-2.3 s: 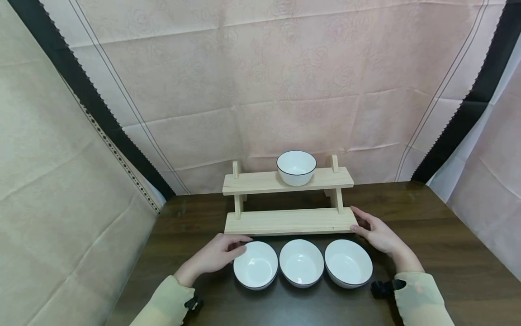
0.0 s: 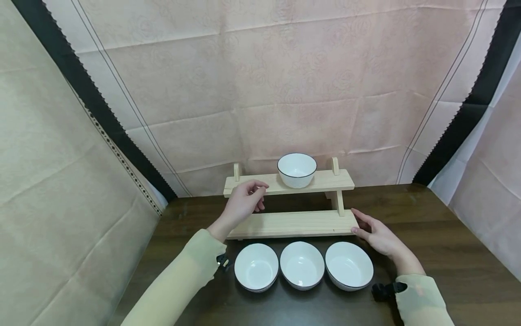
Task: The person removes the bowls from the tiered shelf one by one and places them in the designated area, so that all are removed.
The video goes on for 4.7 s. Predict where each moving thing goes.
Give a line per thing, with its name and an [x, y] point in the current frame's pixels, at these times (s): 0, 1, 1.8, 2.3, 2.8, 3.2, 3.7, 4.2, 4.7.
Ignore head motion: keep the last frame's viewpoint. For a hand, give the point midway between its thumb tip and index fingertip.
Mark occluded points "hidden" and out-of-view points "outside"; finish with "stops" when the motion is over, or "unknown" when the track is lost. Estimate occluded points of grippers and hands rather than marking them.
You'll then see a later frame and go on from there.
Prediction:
white bowl with dark rim: [297, 170] [297, 170] [297, 170] [298, 170] [296, 169] [295, 169] [294, 172] [293, 177] [288, 188]
left hand: [265, 188] [280, 168] [284, 168] [283, 166] [280, 168] [278, 169] [277, 172] [275, 177] [269, 185]

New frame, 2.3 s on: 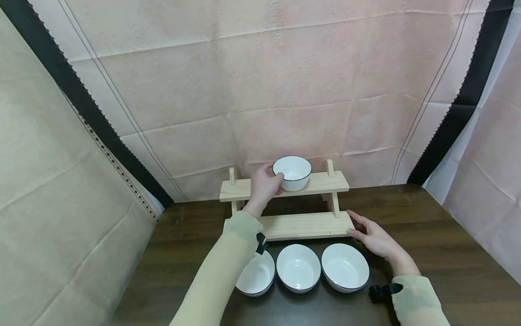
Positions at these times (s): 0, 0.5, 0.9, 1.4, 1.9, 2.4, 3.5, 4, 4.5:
white bowl with dark rim: [292, 173] [291, 172] [290, 172] [289, 175] [288, 180] [282, 191] [241, 223] [212, 241] [204, 262]
left hand: [277, 169] [275, 171] [273, 172] [272, 175] [270, 180] [264, 188] [225, 216] [196, 232] [194, 246]

